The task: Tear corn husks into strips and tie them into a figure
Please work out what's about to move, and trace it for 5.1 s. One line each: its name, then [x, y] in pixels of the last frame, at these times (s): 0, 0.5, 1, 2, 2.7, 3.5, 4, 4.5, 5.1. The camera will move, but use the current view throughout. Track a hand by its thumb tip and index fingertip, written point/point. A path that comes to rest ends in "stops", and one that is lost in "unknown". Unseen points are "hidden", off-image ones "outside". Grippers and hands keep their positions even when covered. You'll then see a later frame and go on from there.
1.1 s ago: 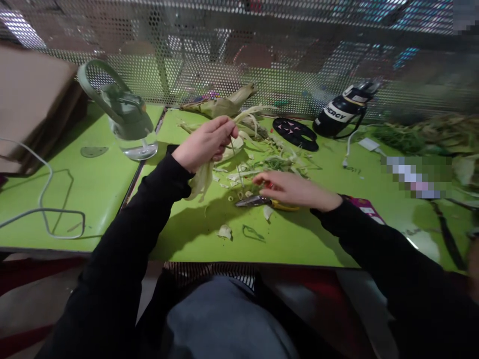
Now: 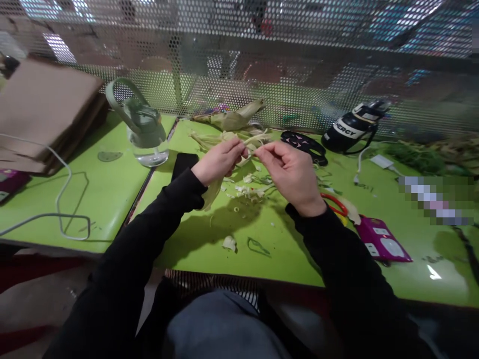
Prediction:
pale green corn husk bundle: [222, 175] [242, 169] [239, 159] [242, 158] [239, 159] [235, 179] [229, 184] [232, 176] [229, 189]
left hand: [242, 144]/[245, 155] [262, 163]/[258, 176] [245, 139]/[247, 149] [246, 146]/[243, 151] [246, 145]/[242, 154] [250, 141]/[247, 147] [251, 143]/[249, 150] [257, 153]/[255, 150] [255, 148]/[250, 149]
right hand: [253, 150]/[253, 160] [273, 137]/[277, 146] [254, 152]/[249, 155] [248, 167]/[246, 171] [249, 163]/[244, 171] [253, 154]/[259, 146] [253, 154]/[254, 150] [258, 151]/[255, 153] [255, 147]/[257, 149]

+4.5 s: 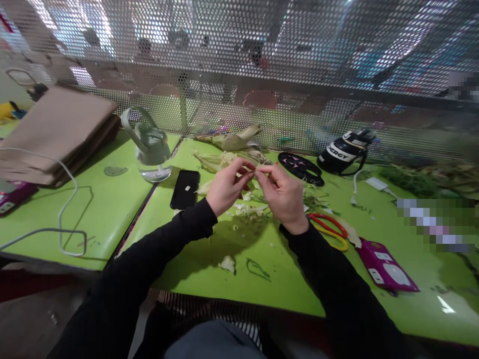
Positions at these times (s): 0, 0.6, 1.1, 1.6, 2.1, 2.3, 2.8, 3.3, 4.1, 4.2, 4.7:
pale green corn husk bundle: [231, 194] [228, 207] [229, 209] [225, 203] [232, 199] [232, 209] [223, 206] [229, 205] [231, 206] [232, 204] [235, 198]
left hand: [254, 174]/[253, 171] [253, 170]/[248, 170] [255, 171]/[248, 173] [244, 167]/[241, 166] [258, 179]/[256, 179] [264, 174]/[254, 175] [257, 185]/[253, 182] [262, 180]/[253, 180] [262, 180]/[254, 173] [261, 178]/[253, 171] [252, 172]/[254, 164]
right hand: [255, 172]/[253, 174] [253, 169]/[254, 170] [260, 163]/[259, 171] [249, 177]/[248, 181] [254, 172]/[256, 175] [254, 173]/[256, 176] [257, 177]/[260, 180] [260, 177]/[260, 181] [255, 183]/[246, 164] [256, 183]/[246, 171] [256, 178]/[253, 183]

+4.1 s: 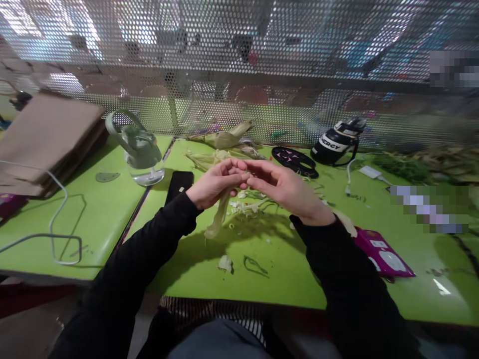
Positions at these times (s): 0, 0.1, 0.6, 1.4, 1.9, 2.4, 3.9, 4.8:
pale green corn husk bundle: [223, 204] [224, 203] [227, 196] [227, 213] [229, 207] [227, 210] [225, 197] [242, 200]
left hand: [253, 177]/[244, 170] [251, 175]/[243, 167] [242, 168]/[243, 161] [261, 178]/[249, 173] [260, 173]/[246, 171] [250, 169]/[241, 167] [244, 159]/[237, 161] [251, 171]/[248, 168]
right hand: [245, 180]/[236, 161] [246, 180]/[236, 168] [246, 175]/[244, 180] [272, 165]/[270, 163] [253, 181]/[254, 174] [257, 174]/[256, 172] [254, 170]/[251, 168] [266, 160]/[267, 162]

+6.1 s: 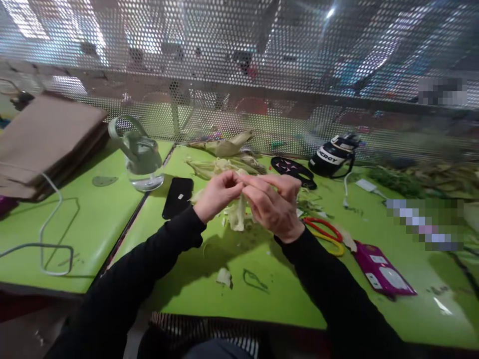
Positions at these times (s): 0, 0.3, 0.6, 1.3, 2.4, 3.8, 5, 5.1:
pale green corn husk bundle: [239, 204] [238, 201] [234, 207] [229, 212] [225, 213] [225, 210] [226, 193] [226, 192]
left hand: [253, 184]/[239, 187] [244, 173]/[238, 182] [245, 185]/[238, 171] [242, 186]/[239, 176] [236, 189]/[236, 188] [241, 184]/[240, 184] [225, 164]/[223, 168] [222, 164]/[220, 167]
right hand: [245, 191]/[241, 191] [250, 179]/[249, 181] [248, 181]/[245, 181] [246, 182]/[243, 183] [240, 182]/[240, 187] [245, 181]/[246, 186] [244, 181]/[240, 184] [248, 178]/[244, 182]

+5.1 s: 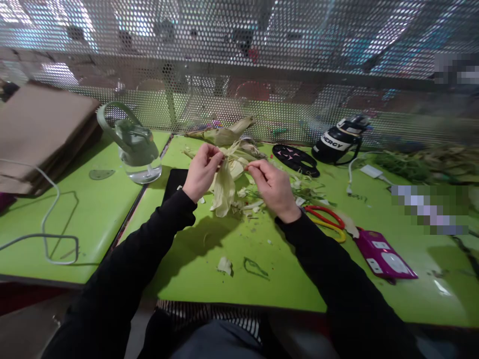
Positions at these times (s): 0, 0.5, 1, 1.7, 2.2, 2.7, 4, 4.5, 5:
pale green corn husk bundle: [225, 182] [230, 192] [250, 196] [235, 202] [228, 193] [218, 181] [226, 193] [220, 184] [220, 176]
scissors with red and yellow handles: [315, 217] [315, 217] [315, 217] [315, 217] [306, 212] [273, 201] [260, 212] [261, 202] [261, 203]
left hand: [221, 153]/[218, 155] [240, 166]/[236, 175] [227, 158]/[222, 166] [243, 175]/[244, 177] [234, 161]/[236, 163] [223, 152]/[224, 149] [235, 163]/[228, 163] [234, 165]/[232, 166] [232, 170]/[229, 172]
right hand: [248, 166]/[244, 171] [265, 160]/[267, 168] [283, 152]/[289, 161] [290, 170]/[288, 167] [316, 220]/[311, 213] [264, 204]/[257, 208] [269, 204]/[251, 221] [251, 209]/[264, 203] [251, 206]/[263, 209]

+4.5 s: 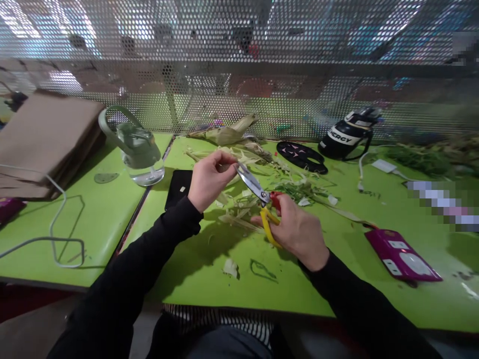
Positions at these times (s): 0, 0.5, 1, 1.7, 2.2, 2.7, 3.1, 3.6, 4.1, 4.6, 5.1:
pale green corn husk bundle: [223, 184] [223, 176] [220, 175] [231, 178] [234, 171] [228, 178] [235, 212] [243, 192] [250, 189] [255, 185] [256, 203]
scissors with red and yellow handles: [266, 202] [266, 203] [264, 208] [271, 201] [277, 208] [277, 226] stops
left hand: [237, 165]/[235, 165] [235, 170]/[232, 172] [233, 171]/[233, 173] [224, 149]/[221, 147] [214, 139]/[213, 140] [202, 155]/[192, 165] [219, 197]/[219, 183] [237, 192]/[233, 206] [243, 204]/[240, 210] [243, 204]/[244, 216] [250, 222]/[249, 230]
right hand: [256, 210]/[270, 203] [255, 207]/[268, 209] [255, 210]/[267, 217] [261, 205]/[277, 207] [271, 203]/[276, 195] [247, 193]/[242, 188] [246, 203]/[246, 204] [246, 194]/[249, 189] [241, 192]/[242, 190] [237, 197]/[232, 201] [250, 192]/[250, 192]

